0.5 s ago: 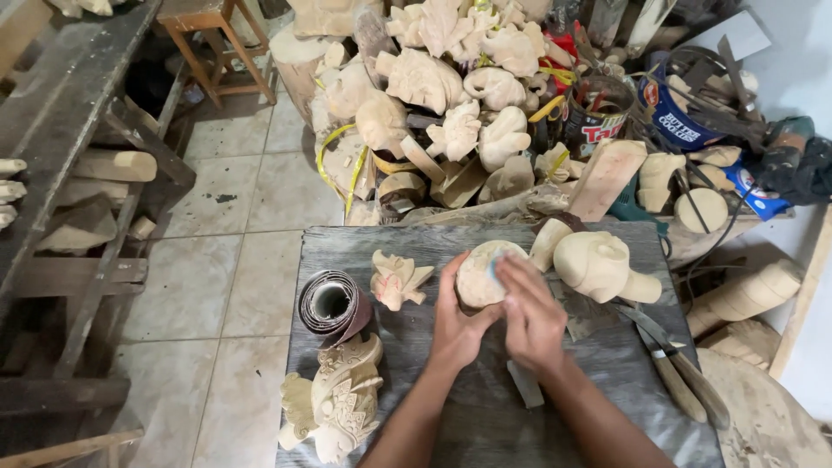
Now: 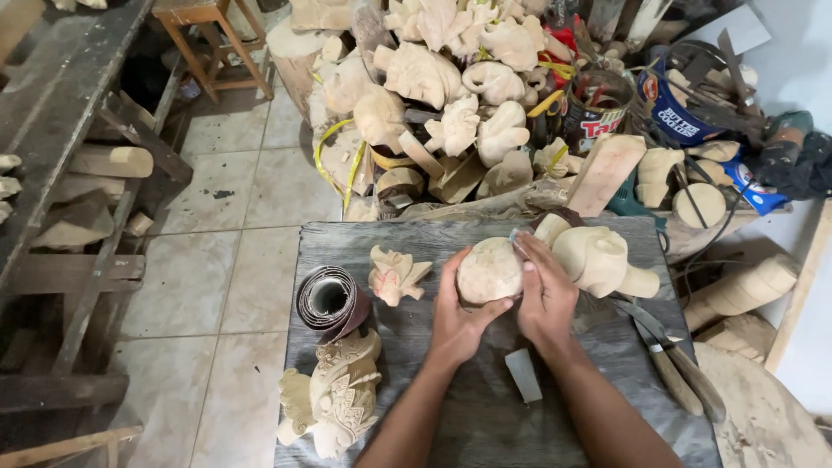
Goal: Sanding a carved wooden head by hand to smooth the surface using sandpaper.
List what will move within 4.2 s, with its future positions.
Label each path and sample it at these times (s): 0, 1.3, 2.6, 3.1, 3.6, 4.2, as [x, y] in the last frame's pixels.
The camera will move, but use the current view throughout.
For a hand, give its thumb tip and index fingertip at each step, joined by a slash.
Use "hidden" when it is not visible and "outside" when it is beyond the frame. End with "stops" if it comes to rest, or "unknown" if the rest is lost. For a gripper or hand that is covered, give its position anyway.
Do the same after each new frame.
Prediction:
carved wooden head: [490, 270] [485, 269] [471, 259] stops
small blue sandpaper piece: [517, 239] [522, 238] [480, 268] [497, 251] [482, 267] [502, 249]
left hand: [515, 304]/[469, 246] [472, 280]/[458, 252] [478, 282]/[446, 254] [478, 276]/[447, 253] [481, 281]/[451, 256] [486, 276]/[451, 250]
right hand: [531, 262]/[515, 242] [530, 270]/[521, 243] [483, 295]/[480, 265] [501, 280]/[501, 248] [487, 293]/[484, 265] [506, 277]/[503, 246]

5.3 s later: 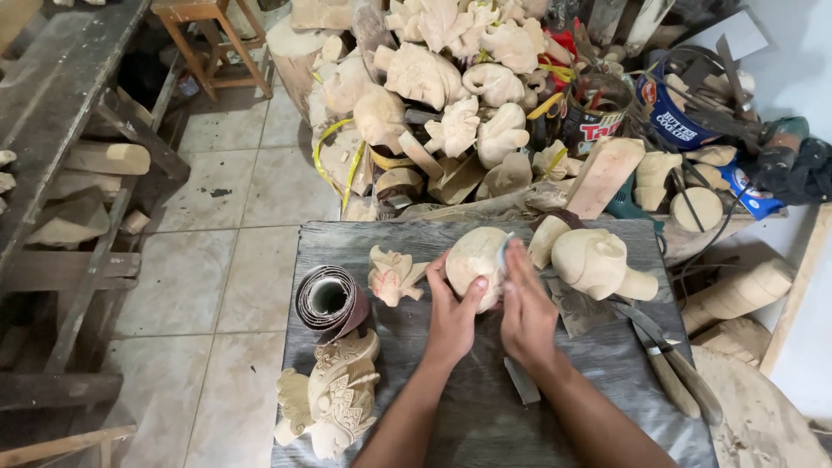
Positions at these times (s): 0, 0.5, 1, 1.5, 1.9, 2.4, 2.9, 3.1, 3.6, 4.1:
left hand: [491, 283]/[456, 255] [492, 282]/[455, 256] [486, 279]/[451, 254] [492, 281]/[456, 254] [489, 280]/[454, 255] [490, 281]/[455, 256] [487, 278]/[453, 253] [484, 276]/[451, 253] [474, 276]/[447, 252] [474, 276]/[449, 246]

